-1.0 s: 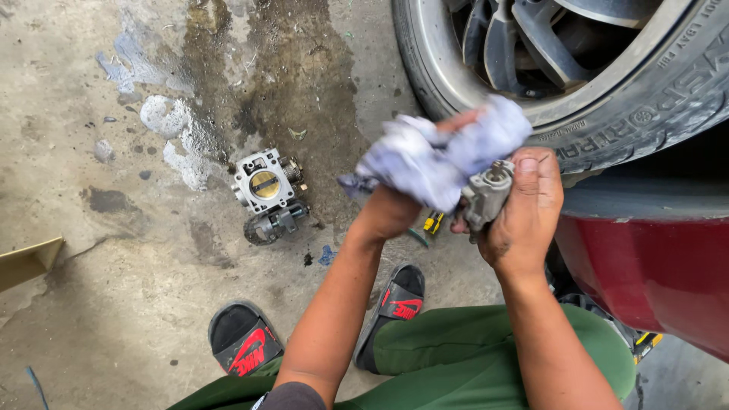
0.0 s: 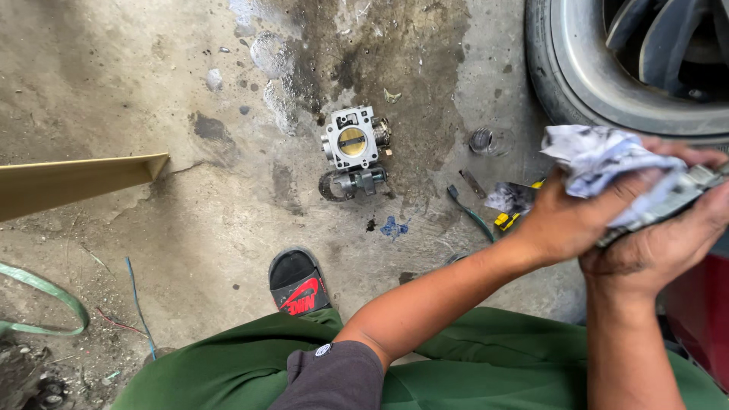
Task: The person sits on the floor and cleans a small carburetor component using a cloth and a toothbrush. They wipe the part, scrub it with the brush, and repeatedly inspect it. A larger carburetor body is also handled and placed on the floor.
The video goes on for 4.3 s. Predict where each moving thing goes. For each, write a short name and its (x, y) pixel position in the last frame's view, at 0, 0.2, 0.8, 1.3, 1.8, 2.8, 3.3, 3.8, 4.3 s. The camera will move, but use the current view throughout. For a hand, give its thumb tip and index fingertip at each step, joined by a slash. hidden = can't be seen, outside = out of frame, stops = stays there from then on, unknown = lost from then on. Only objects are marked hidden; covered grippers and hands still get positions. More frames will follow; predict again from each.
stained white cloth: (604, 165) (624, 176) (632, 194) (406, 226) (421, 237) (464, 296) (447, 282) (446, 284) (454, 286)
small gray metal carburetor component: (674, 196) (683, 171) (716, 196) (555, 262) (520, 210) (526, 208) stops
large carburetor body with brass plate: (355, 153) (355, 153) (355, 153) (355, 153) (355, 153) (355, 153) (355, 153) (351, 150) (367, 134)
left hand: (635, 173)/(636, 169) (650, 211)/(657, 198) (618, 235)/(614, 190) (357, 205)/(397, 227) (387, 205)/(421, 243) (462, 294)/(490, 270) (373, 151)/(315, 82) (363, 160)/(326, 95) (356, 141)/(343, 77)
right hand: (698, 192)/(669, 168) (674, 183)/(651, 166) (728, 212)/(682, 205) (550, 259)/(555, 242) (507, 213)/(533, 198) (476, 254)/(460, 261) (444, 295)/(450, 258) (432, 307)/(434, 268) (453, 278)/(454, 265)

